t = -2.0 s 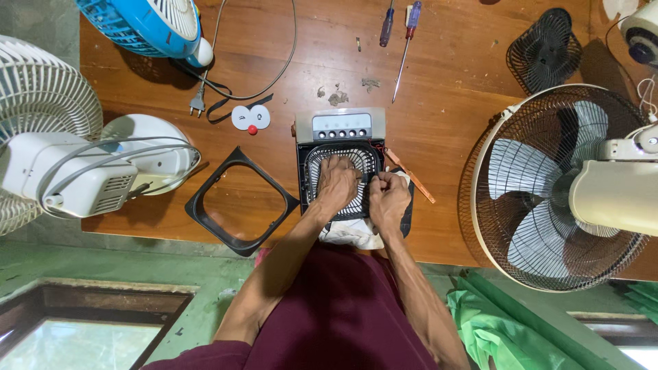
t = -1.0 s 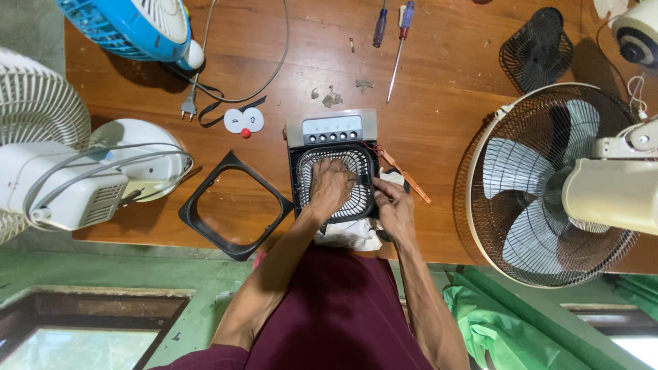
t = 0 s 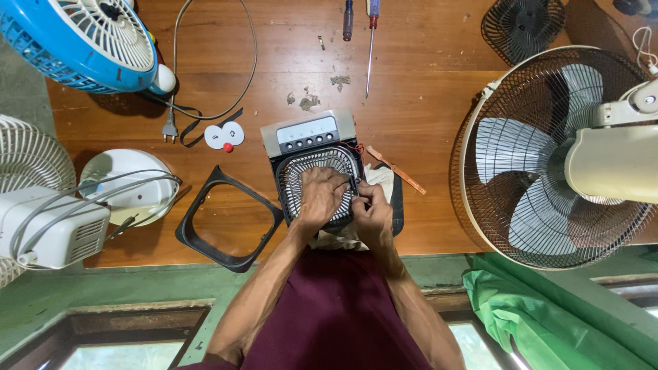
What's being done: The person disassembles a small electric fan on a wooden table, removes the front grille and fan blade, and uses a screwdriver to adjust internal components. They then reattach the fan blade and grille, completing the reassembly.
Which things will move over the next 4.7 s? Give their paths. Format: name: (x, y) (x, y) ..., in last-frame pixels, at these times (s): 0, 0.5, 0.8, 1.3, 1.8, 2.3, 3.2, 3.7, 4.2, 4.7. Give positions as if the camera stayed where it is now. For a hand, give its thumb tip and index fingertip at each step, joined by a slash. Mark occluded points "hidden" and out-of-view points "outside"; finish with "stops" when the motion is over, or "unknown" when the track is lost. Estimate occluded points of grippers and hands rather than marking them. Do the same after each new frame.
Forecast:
left hand: (346, 185)/(348, 178) (343, 190)/(350, 182) (345, 192)/(350, 185) (324, 181)/(323, 170) (329, 174)/(319, 174) (316, 186)/(318, 173) (321, 206)/(332, 188) (318, 205)/(331, 188) (320, 203)/(328, 194) (332, 202)/(327, 199)
right hand: (357, 198)/(361, 190) (356, 189)/(363, 178) (359, 189)/(365, 179) (359, 187)/(364, 178) (351, 189)/(360, 178) (333, 193)/(358, 182) (343, 190)/(358, 180) (342, 190)/(359, 181) (348, 190)/(359, 182) (351, 197)/(358, 182)

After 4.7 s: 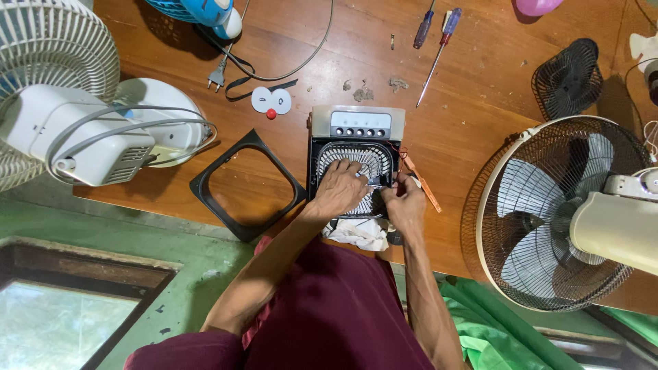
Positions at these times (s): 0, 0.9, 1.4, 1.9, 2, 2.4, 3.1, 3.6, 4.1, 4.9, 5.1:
left hand: (365, 189)/(360, 185) (369, 184)/(382, 176) (386, 187)/(390, 172) (384, 185)/(388, 172) (382, 185)/(388, 172) (369, 185)/(371, 173) (359, 190)/(366, 180) (361, 191)/(362, 182) (366, 182)/(374, 171) (387, 183)/(391, 171) (385, 182)/(390, 171)
right hand: (386, 190)/(394, 177) (399, 185)/(395, 176) (399, 187)/(396, 178) (399, 184)/(396, 175) (393, 184)/(396, 175) (396, 185)/(401, 177) (394, 188)/(401, 178) (390, 188)/(405, 175) (390, 191)/(402, 178) (394, 195)/(401, 177) (394, 196)/(401, 178)

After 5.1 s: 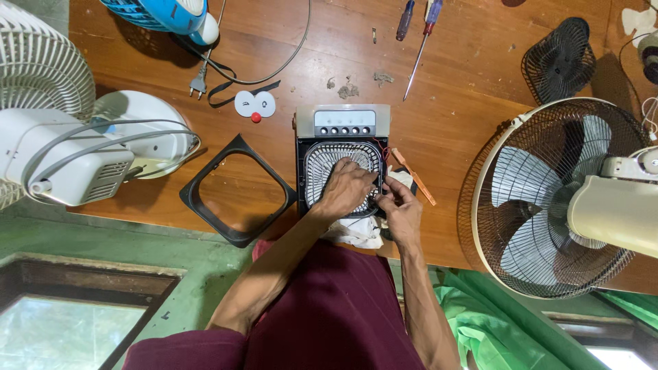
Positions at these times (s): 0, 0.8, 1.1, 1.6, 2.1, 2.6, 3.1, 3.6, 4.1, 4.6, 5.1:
left hand: (370, 185)/(374, 173) (363, 185)/(367, 182) (362, 187)/(366, 181) (362, 187)/(368, 178) (359, 190)/(368, 178) (361, 187)/(368, 175) (337, 196)/(345, 184) (338, 197)/(345, 184) (333, 204)/(342, 189) (347, 202)/(345, 182) (345, 201)/(344, 181)
right hand: (379, 198)/(386, 180) (379, 188)/(383, 182) (378, 187)/(382, 183) (380, 188)/(385, 178) (377, 189)/(382, 178) (377, 189)/(379, 182) (375, 188)/(377, 181) (375, 189)/(378, 180) (374, 188)/(377, 181) (372, 187)/(377, 179) (370, 183)/(376, 177)

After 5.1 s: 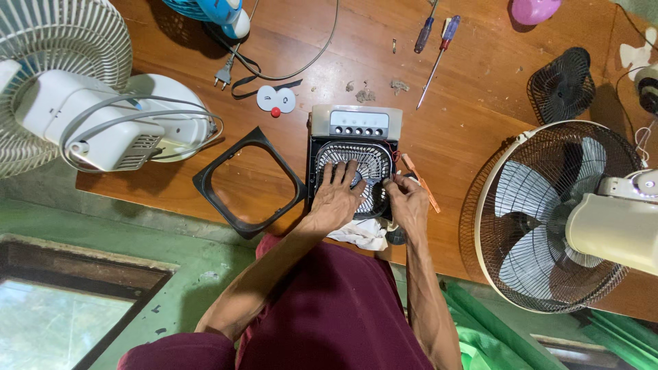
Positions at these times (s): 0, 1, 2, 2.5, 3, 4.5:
black square fan grille: (561, 90) (561, 90) (578, 86) (582, 76) (562, 59) (548, 152)
black oval plastic plate: (572, 79) (572, 79) (572, 79) (572, 79) (575, 81) (479, 173)
left hand: (363, 199)/(363, 180) (479, 142)/(474, 136) (523, 88)/(512, 95) (514, 85)/(511, 90) (469, 86)/(469, 90) (430, 211)/(431, 216)
right hand: (389, 183)/(393, 179) (506, 149)/(503, 142) (586, 105)/(591, 102) (603, 101)/(609, 100) (548, 83)/(592, 86) (451, 185)/(489, 168)

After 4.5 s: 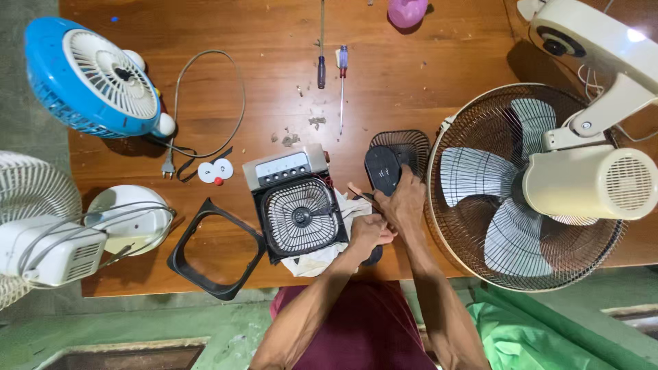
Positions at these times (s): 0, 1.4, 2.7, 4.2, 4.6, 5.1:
screwdriver with blue and red handle: (342, 84) (342, 84) (388, 119) (430, 215) (432, 210) (438, 232)
left hand: (385, 219)/(390, 223) (337, 145)/(341, 138) (347, 151)/(350, 151) (377, 206)/(378, 198) (375, 204)/(377, 196) (362, 182)/(378, 184)
right hand: (377, 193)/(406, 164) (377, 113)/(379, 108) (389, 116)/(386, 120) (431, 214)/(434, 203) (431, 208)/(433, 197) (447, 234)/(443, 223)

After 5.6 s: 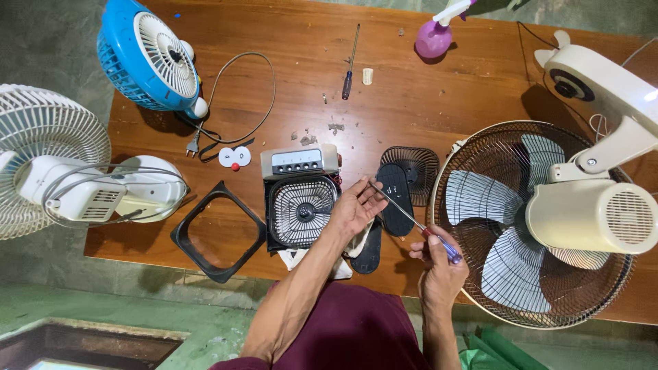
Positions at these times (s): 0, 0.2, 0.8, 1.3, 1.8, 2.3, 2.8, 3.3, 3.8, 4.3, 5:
screwdriver with blue and red handle: (421, 227) (419, 226) (412, 227) (412, 225) (415, 220) (416, 218) (404, 217) (352, 216) (344, 211) (343, 209) (337, 208)
left hand: (364, 179)/(371, 181) (362, 179)/(370, 180) (354, 182)/(359, 185) (352, 178)/(358, 185) (349, 174)/(363, 176) (352, 174)/(363, 181) (311, 200)/(305, 191) (314, 226)/(307, 206) (318, 216)/(320, 208) (325, 215)/(329, 211) (333, 222)/(334, 213)
right hand: (434, 237)/(433, 227) (431, 237)/(431, 226) (419, 245)/(421, 226) (420, 244)/(419, 226) (423, 233)/(427, 221) (426, 231)/(429, 220) (413, 226)/(417, 216) (358, 219)/(362, 213) (345, 212)/(353, 208) (345, 211)/(351, 208) (339, 210)/(345, 204)

